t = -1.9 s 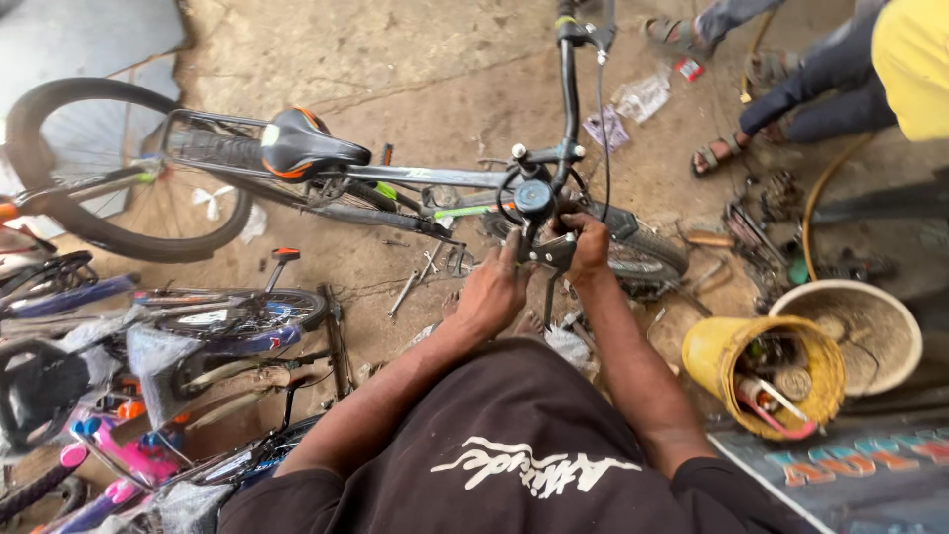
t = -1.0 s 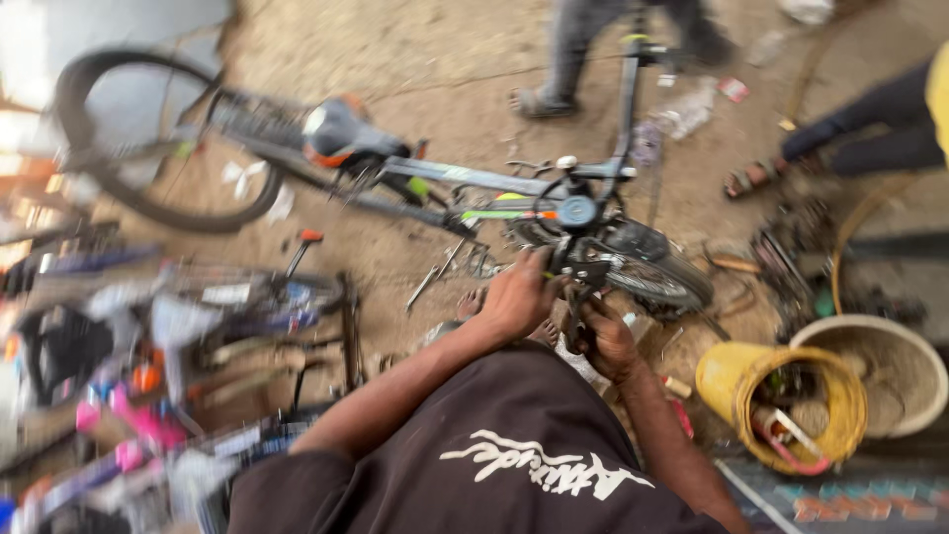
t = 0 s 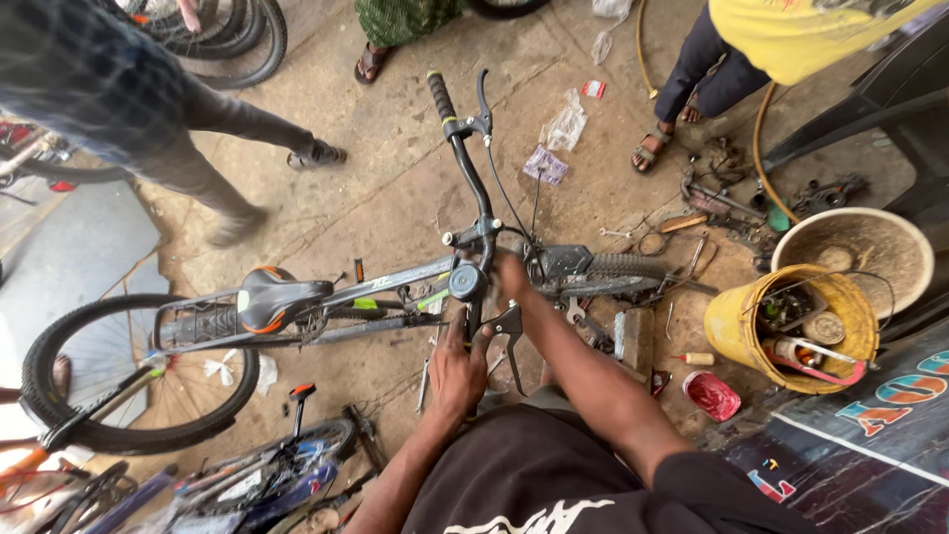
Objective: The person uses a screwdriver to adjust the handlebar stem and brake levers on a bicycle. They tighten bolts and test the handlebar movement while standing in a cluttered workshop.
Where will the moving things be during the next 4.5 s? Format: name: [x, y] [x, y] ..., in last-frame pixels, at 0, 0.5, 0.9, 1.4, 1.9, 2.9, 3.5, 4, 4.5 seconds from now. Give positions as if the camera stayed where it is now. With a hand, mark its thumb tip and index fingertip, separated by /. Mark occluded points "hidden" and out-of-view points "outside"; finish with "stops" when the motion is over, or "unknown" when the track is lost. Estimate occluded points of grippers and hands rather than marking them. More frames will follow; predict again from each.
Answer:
small silver wrench: hidden hidden hidden [509, 348] [502, 300] hidden [834, 292] [572, 243] [828, 15]
left hand: [486, 327]/[459, 308] [487, 324]/[462, 299] [498, 329]/[474, 302] [491, 326]/[473, 309] [484, 328]/[461, 306] [488, 305]/[474, 304] [486, 318]/[486, 318] [491, 309]/[487, 313] [491, 325]/[485, 330]
right hand: [479, 254]/[469, 257] [431, 316]/[423, 324] [512, 367]/[503, 376] [517, 359]/[512, 368] [495, 272]/[484, 280] [453, 381]/[444, 379] [806, 333]/[793, 318] [570, 249]/[565, 251] [726, 82]/[721, 63]

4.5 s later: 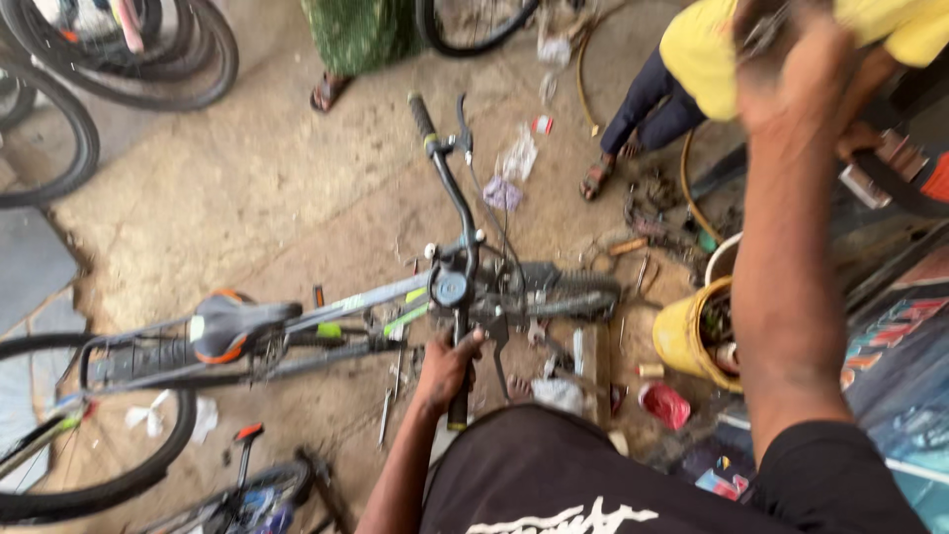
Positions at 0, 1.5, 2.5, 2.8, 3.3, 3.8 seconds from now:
small silver wrench: [762, 33] [513, 326] [509, 350] [505, 348] [503, 356] [502, 347]
grey bicycle with black and orange saddle: [371, 309] [355, 322] stops
right hand: [682, 93]/[677, 76] [518, 337]/[519, 321] [514, 363]/[505, 350] [511, 362]/[502, 347] [504, 365]/[496, 356] [506, 358]/[498, 352]

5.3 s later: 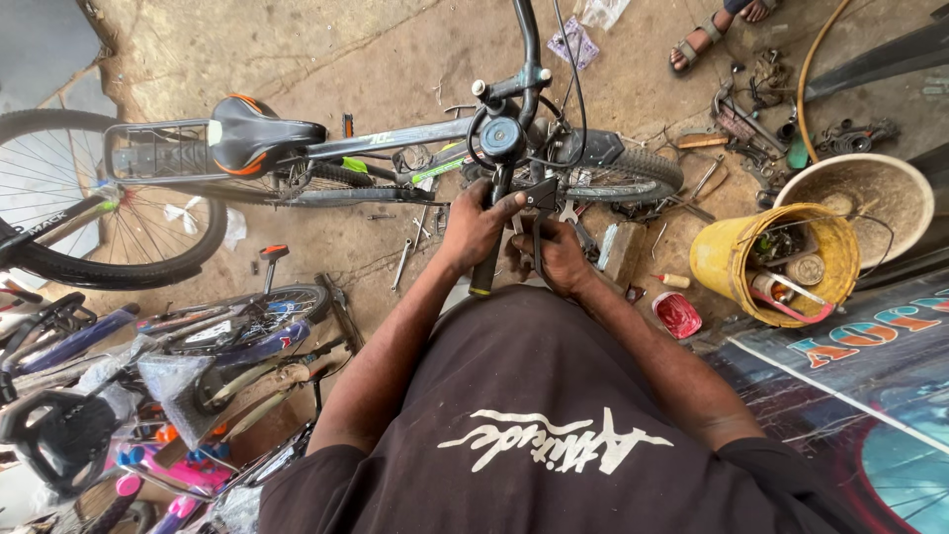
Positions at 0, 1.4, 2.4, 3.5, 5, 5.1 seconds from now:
grey bicycle with black and orange saddle: [408, 148] [395, 128] [400, 132] [405, 122] [394, 145] [396, 151]
left hand: [523, 194]/[508, 190] [504, 185]/[485, 180] [509, 190]/[494, 195] [519, 199]/[490, 169] [508, 196]/[489, 181] [511, 200]/[488, 182]
right hand: [517, 234]/[507, 226] [545, 211]/[542, 198] [523, 218]/[512, 218] [413, 158]/[398, 176] [553, 113]/[539, 117] [553, 117]/[541, 119]

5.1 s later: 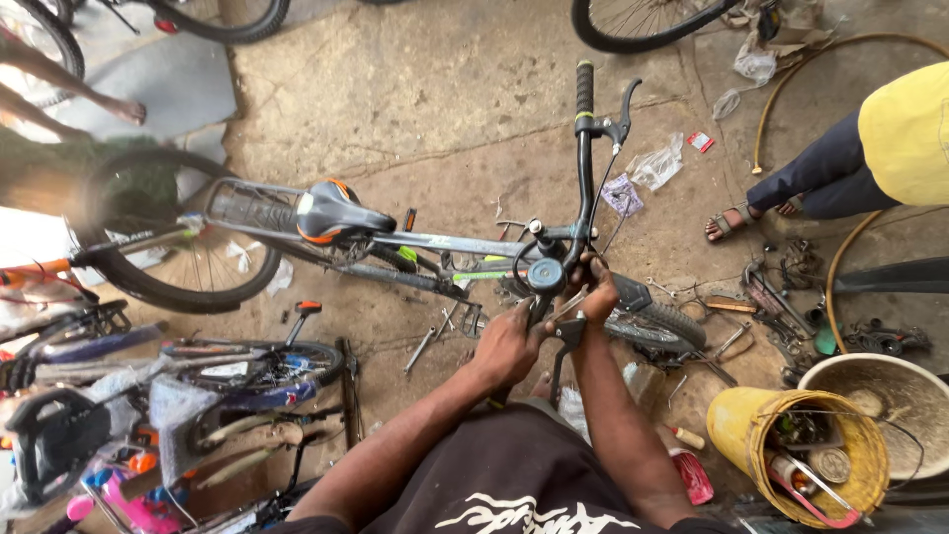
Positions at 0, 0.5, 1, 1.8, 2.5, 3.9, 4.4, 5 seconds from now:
grey bicycle with black and orange saddle: [460, 254] [462, 239] [469, 230] [472, 242] [468, 254] stops
left hand: [549, 323]/[531, 299] [550, 314]/[530, 279] [553, 308]/[536, 271] [557, 318]/[544, 283] [560, 321]/[541, 293] [554, 316]/[543, 299] [561, 315]/[550, 319] [563, 322]/[547, 316]
right hand: [600, 257]/[589, 256] [592, 270]/[581, 266] [579, 263]/[569, 259] [514, 309]/[502, 307] [575, 352]/[566, 364] [538, 368]/[541, 341] [540, 361]/[534, 353] [588, 336]/[579, 342]

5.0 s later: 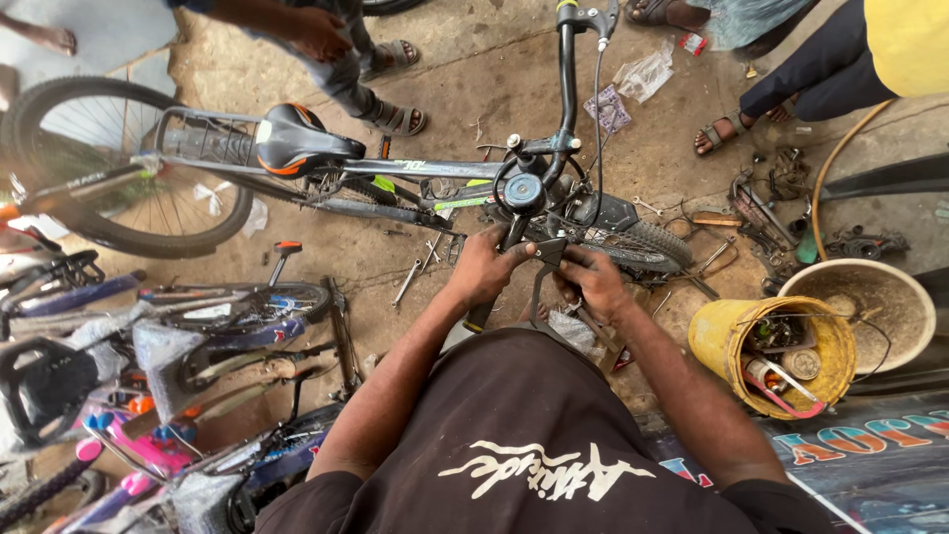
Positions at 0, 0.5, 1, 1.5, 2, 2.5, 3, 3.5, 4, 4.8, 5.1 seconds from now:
left hand: [534, 248]/[518, 243] [528, 245]/[522, 244] [530, 245]/[515, 238] [533, 247]/[508, 220] [533, 240]/[507, 205] [531, 250]/[516, 250] [532, 253]/[513, 239] [532, 249]/[518, 237] [535, 246]/[521, 250] [532, 240]/[518, 228] [527, 244]/[531, 251]
right hand: [560, 261]/[552, 268] [515, 284]/[508, 282] [539, 277]/[528, 278] [584, 230]/[570, 220] [491, 197]/[478, 198] [491, 304]/[481, 299] [550, 281]/[540, 288] [521, 289]/[512, 282] [512, 280]/[508, 281] [562, 266]/[551, 253] [631, 210]/[616, 196]

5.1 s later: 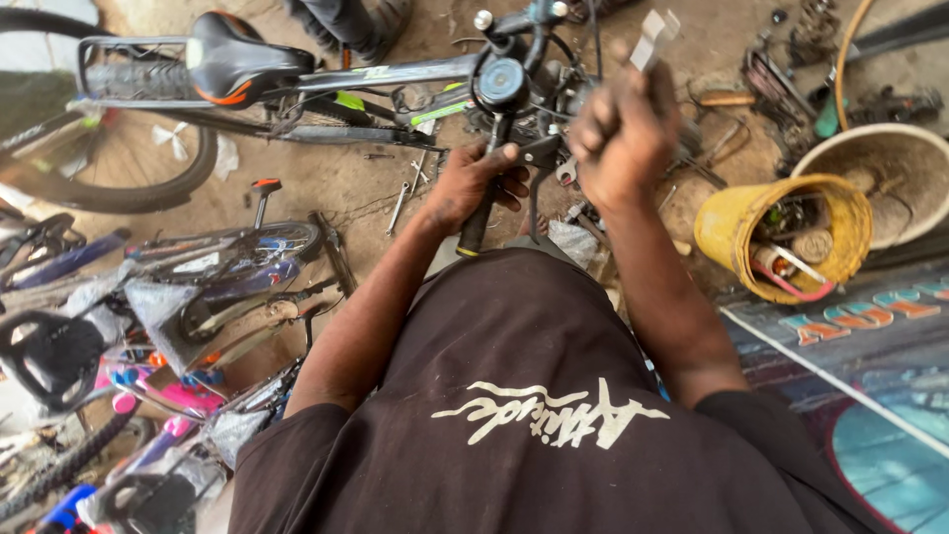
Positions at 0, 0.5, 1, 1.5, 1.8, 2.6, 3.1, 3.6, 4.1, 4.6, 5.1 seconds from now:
small silver wrench: [641, 62] [583, 69] hidden hidden hidden hidden hidden [554, 147] hidden hidden hidden
grey bicycle with black and orange saddle: [397, 85] [401, 85] [398, 98] [386, 99] [380, 99] [385, 98] [388, 99] [387, 97] [383, 92] [382, 90] [376, 97]
left hand: [510, 145]/[516, 153] [520, 152]/[518, 159] [535, 164]/[517, 147] [533, 173]/[519, 164] [532, 173]/[522, 161] [535, 174]/[523, 159] [534, 175]/[522, 159] [535, 181]/[513, 155] [533, 172]/[492, 131] [533, 169]/[493, 130] [528, 171]/[489, 139]
right hand: [631, 84]/[612, 69] [584, 78]/[572, 68] [542, 160]/[530, 173] [537, 165]/[518, 176] [538, 198]/[523, 193] [552, 202]/[552, 211] [539, 207]/[525, 202] [575, 125]/[563, 116] [508, 129]/[481, 106] [518, 186]/[508, 220] [561, 155]/[557, 155]

